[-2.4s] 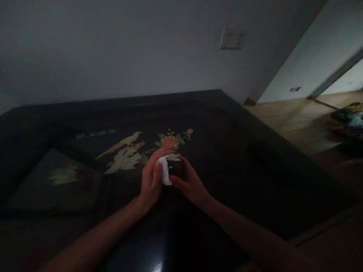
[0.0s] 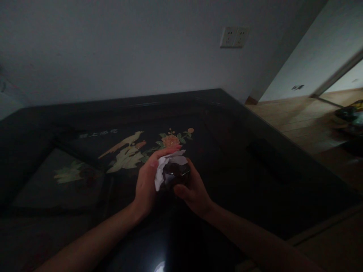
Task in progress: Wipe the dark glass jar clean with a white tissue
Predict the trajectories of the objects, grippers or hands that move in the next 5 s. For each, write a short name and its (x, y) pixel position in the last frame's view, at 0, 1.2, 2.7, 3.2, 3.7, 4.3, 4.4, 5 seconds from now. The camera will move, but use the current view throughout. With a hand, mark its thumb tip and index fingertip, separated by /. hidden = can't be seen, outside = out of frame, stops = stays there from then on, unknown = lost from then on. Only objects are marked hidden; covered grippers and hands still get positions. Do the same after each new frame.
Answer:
white tissue: (162, 166) (170, 173) hidden (165, 171) (158, 160) (162, 166) (159, 164) (171, 173)
left hand: (157, 157)/(175, 152) (167, 163)/(181, 151) unknown
right hand: (174, 188)/(173, 161) (173, 178)/(174, 162) (169, 191)/(175, 159) (168, 190)/(175, 160) (167, 195)/(174, 159) (163, 192)/(176, 157) (161, 197)/(176, 158) (170, 185)/(175, 161)

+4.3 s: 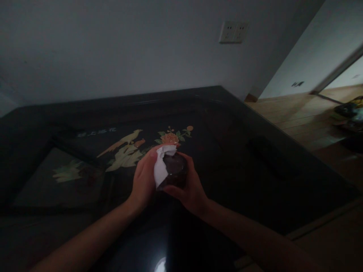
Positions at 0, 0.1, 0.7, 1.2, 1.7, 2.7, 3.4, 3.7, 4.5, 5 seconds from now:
dark glass jar: (174, 170) (171, 172) (177, 170) (168, 172) (176, 173) (176, 171) (177, 171) (174, 172) (177, 174) (166, 176)
white tissue: (161, 164) (157, 162) (169, 171) (154, 161) (167, 169) (166, 170) (167, 173) (162, 168) (167, 178) (152, 159)
left hand: (157, 150)/(168, 148) (159, 149)/(169, 149) (161, 166)/(177, 158) (162, 149)/(174, 151) (160, 162)/(177, 158) (163, 156)/(177, 157) (161, 162)/(176, 160) (161, 154)/(175, 156) (163, 164)/(178, 162) (161, 149)/(173, 151)
right hand: (162, 190)/(175, 155) (159, 195)/(174, 155) (168, 183)/(173, 159) (158, 194)/(173, 157) (162, 182)/(172, 161) (163, 185)/(174, 158) (166, 182)/(171, 160) (158, 189)/(173, 157) (161, 186)/(171, 160) (156, 198)/(170, 158)

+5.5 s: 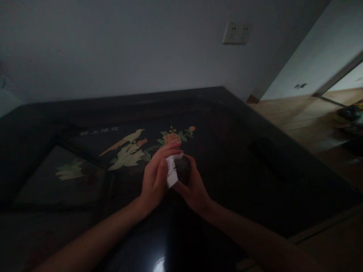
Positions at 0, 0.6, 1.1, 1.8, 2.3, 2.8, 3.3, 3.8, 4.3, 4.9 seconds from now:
dark glass jar: (180, 169) (177, 171) (174, 173) (180, 172) (171, 173) (176, 173) (180, 171) (171, 175) (182, 176) (172, 173)
white tissue: (171, 170) (165, 162) (162, 159) (171, 173) (159, 155) (164, 166) (170, 171) (157, 158) (174, 175) (158, 156)
left hand: (167, 158)/(181, 153) (162, 152)/(177, 151) (166, 152)/(179, 154) (165, 158)/(180, 159) (162, 149)/(177, 155) (162, 156)/(178, 159) (163, 158)/(180, 157) (167, 149)/(181, 154) (165, 172)/(185, 165) (162, 150)/(179, 156)
right hand: (169, 182)/(177, 157) (166, 187)/(176, 157) (165, 187)/(176, 158) (166, 186)/(176, 160) (166, 189)/(174, 159) (166, 185)/(175, 162) (168, 183)/(174, 161) (160, 196)/(176, 158) (166, 186)/(176, 161) (167, 193)/(176, 157)

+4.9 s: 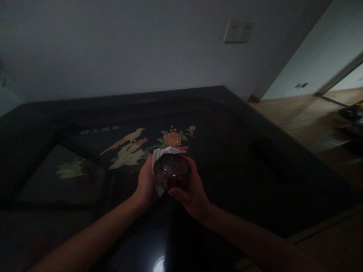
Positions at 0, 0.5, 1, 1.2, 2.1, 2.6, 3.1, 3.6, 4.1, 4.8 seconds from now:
dark glass jar: (172, 172) (180, 174) (175, 173) (184, 171) (178, 172) (176, 173) (174, 173) (175, 175) (171, 168) (175, 155)
white tissue: (158, 156) (168, 175) (173, 172) (175, 170) (166, 166) (164, 164) (163, 160) (163, 164) (157, 157) (165, 174)
left hand: (163, 149)/(179, 155) (161, 168)/(181, 160) unknown
right hand: (167, 192)/(177, 157) (170, 191)/(178, 159) (168, 196)/(179, 157) (172, 185)/(178, 158) (171, 186)/(177, 157) (164, 192)/(178, 157) (166, 194)/(176, 155) (161, 194)/(177, 157) (161, 187)/(173, 152) (183, 155)/(183, 145)

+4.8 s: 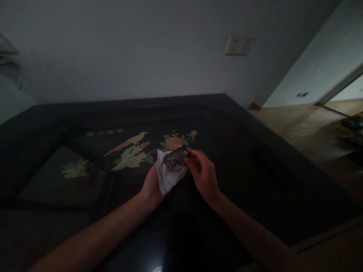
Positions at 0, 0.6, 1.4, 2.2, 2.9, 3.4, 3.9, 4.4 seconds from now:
dark glass jar: (176, 158) (186, 157) (182, 165) (173, 172) (181, 177) (168, 173) (181, 173) (172, 169)
white tissue: (167, 176) (169, 173) (171, 162) (161, 161) (171, 174) (165, 152) (171, 171) (166, 149)
left hand: (170, 156)/(177, 151) (169, 152)/(171, 146) (169, 150)/(177, 148) (163, 148)/(175, 151) (165, 173)/(182, 166) (166, 149)/(174, 153) (165, 165)/(180, 162) (163, 146)/(175, 152)
right hand: (185, 159)/(184, 149) (178, 165)/(189, 146) (171, 175)/(174, 160) (162, 190)/(175, 157) (165, 187)/(172, 162) (161, 195)/(174, 158) (167, 186)/(172, 161) (164, 190)/(176, 154)

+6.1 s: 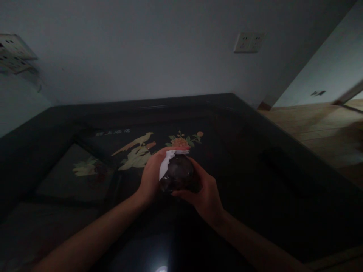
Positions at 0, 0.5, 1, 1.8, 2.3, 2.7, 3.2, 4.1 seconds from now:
dark glass jar: (179, 174) (184, 173) (177, 176) (180, 176) (179, 174) (186, 176) (176, 174) (173, 175)
white tissue: (167, 160) (172, 165) (169, 157) (168, 166) (165, 161) (175, 178) (169, 155) (168, 152)
left hand: (168, 150)/(182, 153) (166, 155)/(184, 154) (171, 152)/(185, 156) (168, 152)/(184, 156) (164, 153)/(178, 153) (168, 162)/(185, 162) (170, 151)/(183, 154) (172, 150)/(183, 151)

